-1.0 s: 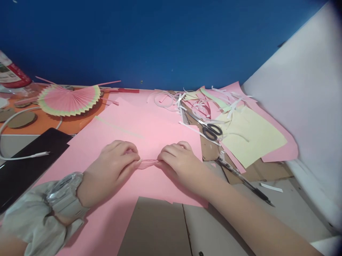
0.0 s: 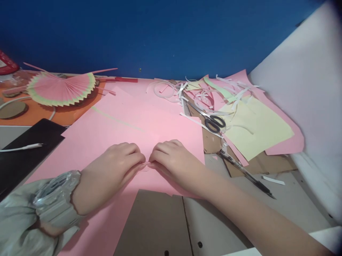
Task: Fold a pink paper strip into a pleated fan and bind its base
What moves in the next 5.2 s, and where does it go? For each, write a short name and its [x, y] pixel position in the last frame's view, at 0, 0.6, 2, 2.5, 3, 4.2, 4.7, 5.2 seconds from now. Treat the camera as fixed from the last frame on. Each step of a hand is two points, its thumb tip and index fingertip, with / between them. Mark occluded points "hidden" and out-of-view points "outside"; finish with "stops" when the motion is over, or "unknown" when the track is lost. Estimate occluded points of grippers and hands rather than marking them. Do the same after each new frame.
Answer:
pleated pink paper strip with yellow-green ends: [147, 164] [148, 160] [144, 153] [144, 155] [142, 159] [152, 151] [158, 161] [157, 157]
left hand: [143, 164]/[142, 169] [130, 164]/[135, 167] [116, 153]/[119, 155] [95, 162]/[116, 160] [103, 187]/[116, 163] [121, 171]/[120, 172] [150, 164]/[152, 159] [145, 160]/[145, 159]
right hand: [151, 164]/[152, 164] [160, 157]/[159, 156] [169, 151]/[169, 153] [179, 156]/[173, 157] [185, 169]/[173, 156] [162, 161]/[169, 125] [172, 157]/[167, 159] [172, 154]/[171, 157]

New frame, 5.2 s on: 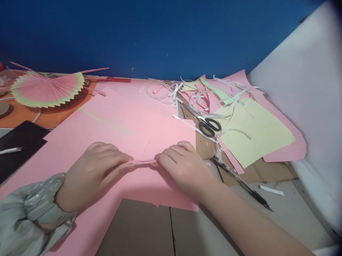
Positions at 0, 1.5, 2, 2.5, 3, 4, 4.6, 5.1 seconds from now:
pleated pink paper strip with yellow-green ends: [144, 163] [137, 160] [158, 188] [157, 166] [154, 137] [136, 132] [133, 132] [146, 136]
left hand: [131, 166]/[132, 165] [106, 136]/[111, 132] [130, 159]/[132, 154] [119, 138]/[131, 133] [157, 124]/[146, 137] [129, 111]/[127, 116] unknown
right hand: [160, 160]/[160, 162] [166, 169]/[177, 178] [157, 186]/[157, 186] [155, 150]/[154, 160] [153, 126]/[151, 134] [146, 138]/[139, 147] [146, 152]/[134, 145] [148, 138]/[153, 142]

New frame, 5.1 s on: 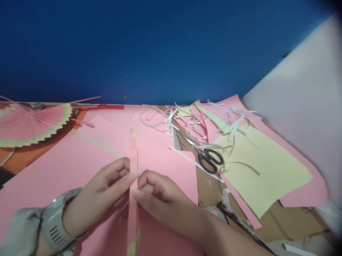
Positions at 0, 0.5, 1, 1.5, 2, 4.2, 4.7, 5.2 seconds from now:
pleated pink paper strip with yellow-green ends: [133, 188] [134, 189] [135, 188] [143, 189] [147, 189] [119, 202] [116, 206] [112, 209]
left hand: [135, 172]/[131, 184] [135, 168]/[137, 171] [137, 166]/[140, 164] [142, 175]/[147, 162] [142, 178]/[148, 168] unknown
right hand: [132, 200]/[141, 197] [129, 197]/[140, 202] [136, 180]/[133, 184] [141, 176]/[144, 183] [142, 177]/[145, 184] [126, 220]/[118, 209] outside outside

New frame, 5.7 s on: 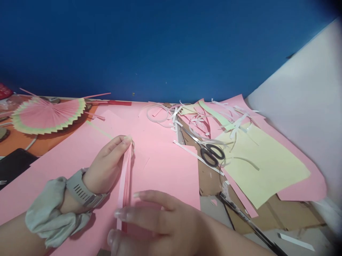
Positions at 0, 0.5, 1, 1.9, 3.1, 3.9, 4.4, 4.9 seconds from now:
pleated pink paper strip with yellow-green ends: [125, 188] [132, 182] [143, 180] [142, 180] [148, 170] [145, 167] [139, 172] [143, 172]
left hand: [133, 138]/[131, 150] [141, 146]/[145, 148] [152, 162]/[153, 157] [146, 157]/[151, 159] [154, 171]/[146, 186] [155, 167]/[152, 179] [146, 160]/[133, 191] [147, 159]/[139, 189]
right hand: outside/[114, 255] [128, 238]/[127, 236] [131, 233]/[135, 218] [145, 199]/[144, 185] [158, 161]/[156, 161] [159, 162]/[159, 157] [151, 170]/[150, 150] [150, 166]/[152, 156]

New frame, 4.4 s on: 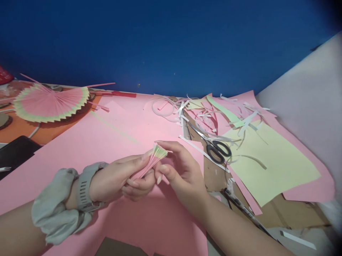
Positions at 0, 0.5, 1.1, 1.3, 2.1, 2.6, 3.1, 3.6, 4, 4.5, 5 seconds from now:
pleated pink paper strip with yellow-green ends: [147, 165] [150, 164] [148, 167] [148, 167] [149, 174] [152, 167] [154, 165] [154, 164] stops
left hand: [154, 153]/[140, 184] [154, 152]/[146, 182] [154, 153]/[141, 185] [156, 157]/[148, 182] [159, 163]/[146, 189] [158, 162]/[153, 182] [155, 157]/[151, 180] [155, 156]/[148, 181] [153, 155]/[151, 180] [154, 157]/[151, 180] [154, 155]/[151, 176]
right hand: [159, 163]/[159, 143] [157, 159]/[159, 149] [156, 164]/[152, 145] [155, 164]/[151, 143] [160, 163]/[158, 159] [159, 167]/[155, 152] [158, 162]/[164, 159] [158, 160]/[163, 159] [159, 157]/[162, 152] [159, 161]/[161, 155] [160, 162]/[163, 158]

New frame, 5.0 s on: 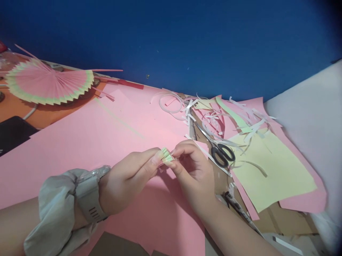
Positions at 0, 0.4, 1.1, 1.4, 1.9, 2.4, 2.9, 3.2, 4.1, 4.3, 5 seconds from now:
pleated pink paper strip with yellow-green ends: [163, 159] [164, 159] [164, 158] [164, 160] [160, 163] [163, 158] [167, 152] [168, 152] [169, 151] [168, 153] [175, 145]
left hand: [163, 152]/[159, 175] [164, 153]/[159, 174] [164, 154]/[157, 174] [163, 155]/[155, 176] [170, 164]/[166, 170] [167, 163]/[170, 160] [163, 158]/[164, 163] [163, 156]/[165, 162] [164, 156]/[157, 167] [162, 159]/[152, 172] [165, 156]/[159, 159]
right hand: [168, 161]/[172, 157] [168, 160]/[172, 157] [167, 158]/[172, 156] [165, 159]/[162, 142] [171, 154]/[170, 153] [180, 145]/[178, 147] [186, 139]/[181, 142] [185, 140]/[180, 141] [188, 139]/[182, 139] [185, 140]/[181, 143] [197, 136]/[180, 136]

